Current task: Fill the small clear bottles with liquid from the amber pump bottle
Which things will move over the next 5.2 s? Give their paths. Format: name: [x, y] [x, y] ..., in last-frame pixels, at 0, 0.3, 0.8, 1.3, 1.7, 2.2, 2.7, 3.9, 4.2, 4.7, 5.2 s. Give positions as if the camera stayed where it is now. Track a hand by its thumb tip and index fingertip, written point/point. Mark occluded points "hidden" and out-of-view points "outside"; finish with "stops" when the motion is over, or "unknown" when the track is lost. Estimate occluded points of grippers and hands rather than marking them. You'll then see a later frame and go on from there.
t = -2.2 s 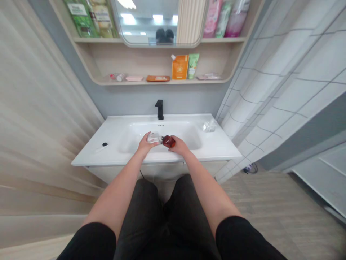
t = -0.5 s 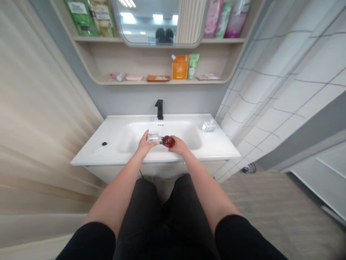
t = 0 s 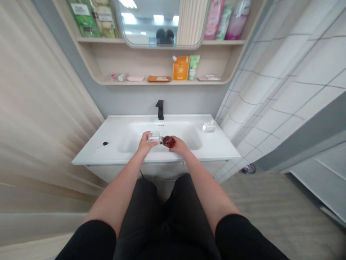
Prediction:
small clear bottle: [155, 138] [155, 138] [155, 136] [155, 137] [155, 136] [156, 136] [158, 133] [160, 128] [161, 127] stops
left hand: [159, 142]/[151, 132] [159, 142]/[151, 130] [159, 142]/[151, 129] [159, 142]/[151, 129] [159, 142]/[151, 128] [160, 141]/[152, 128] [161, 138]/[154, 124] [162, 136]/[158, 120] [163, 136]/[160, 119] [163, 135]/[161, 118] [163, 135]/[163, 117]

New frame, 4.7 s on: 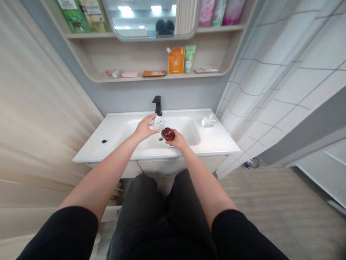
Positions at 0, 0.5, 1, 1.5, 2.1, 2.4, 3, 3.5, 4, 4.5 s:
small clear bottle: [158, 123] [159, 123] [160, 121] [163, 118] [168, 116] [169, 116] [161, 120] [142, 130] stops
left hand: [160, 132]/[157, 114] [160, 132]/[159, 113] [160, 131]/[161, 112] [163, 128]/[165, 110] [167, 126]/[171, 108] [168, 125]/[173, 107] [164, 129]/[158, 114] [146, 132]/[138, 129] [146, 132]/[140, 129] [146, 131]/[142, 130]

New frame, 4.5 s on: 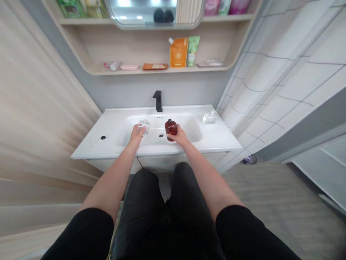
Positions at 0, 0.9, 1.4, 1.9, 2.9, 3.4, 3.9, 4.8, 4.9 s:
amber bottle: [171, 129] [178, 125] [221, 126] [220, 126] stops
small clear bottle: [144, 128] [143, 126] [145, 126] [145, 127] [146, 128] [147, 128] [149, 127] [164, 129] [166, 129]
right hand: [166, 135]/[171, 126] [172, 130]/[179, 123] [213, 128]/[223, 123] [213, 129]/[222, 124] [211, 129]/[221, 123] [210, 130]/[222, 121] [192, 134]/[196, 125] [162, 135]/[168, 125] [164, 134]/[170, 125]

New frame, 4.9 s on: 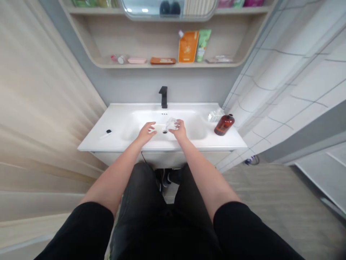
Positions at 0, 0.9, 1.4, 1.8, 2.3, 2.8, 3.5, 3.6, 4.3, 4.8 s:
small clear bottle: [171, 125] [170, 127] [166, 131] [168, 129] [169, 130] [167, 130] stops
white pump top with tube: [104, 136] [117, 131] [124, 128] [157, 124] [159, 127] stops
right hand: [168, 130]/[175, 121] [168, 132]/[174, 123] [164, 136]/[168, 126] [168, 134]/[171, 124] [170, 135]/[171, 125] [165, 137]/[166, 125] stops

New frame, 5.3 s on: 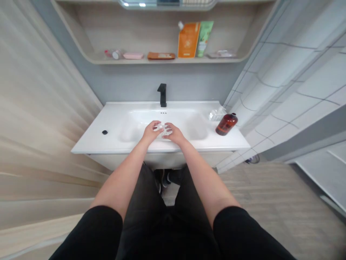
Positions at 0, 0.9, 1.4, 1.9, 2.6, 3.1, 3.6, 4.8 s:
small clear bottle: [165, 130] [159, 123] [107, 122] stops
white pump top with tube: [159, 126] [153, 120] [99, 113] stops
small clear bottle with white pump: [216, 115] [216, 115] [216, 115] [216, 115] [216, 115] [213, 111] [210, 106] [153, 129]
left hand: [163, 129]/[160, 123] [155, 125]/[149, 120] [110, 119]/[99, 119] [124, 122]/[120, 119] [151, 136]/[150, 139] [152, 135]/[151, 139] [151, 134]/[151, 136] [154, 137]/[149, 129]
right hand: [162, 138]/[164, 125] [169, 122]/[168, 123] [165, 126]/[166, 132] [175, 119]/[173, 129] [182, 112]/[183, 115] unknown

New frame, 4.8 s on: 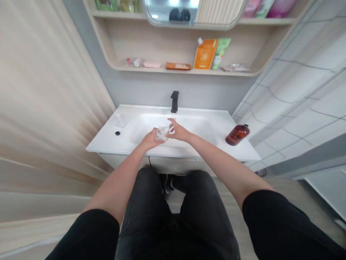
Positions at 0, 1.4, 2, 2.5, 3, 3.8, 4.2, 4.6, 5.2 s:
left hand: [164, 141]/[159, 133] [170, 133]/[169, 131] [171, 136]/[167, 133] [173, 137]/[167, 132] [173, 137]/[166, 132] [173, 137]/[166, 132] [173, 137]/[167, 133] [173, 136]/[166, 133] [170, 130]/[166, 130]
right hand: [165, 137]/[166, 121] [165, 143]/[170, 135] [166, 144]/[168, 136] stops

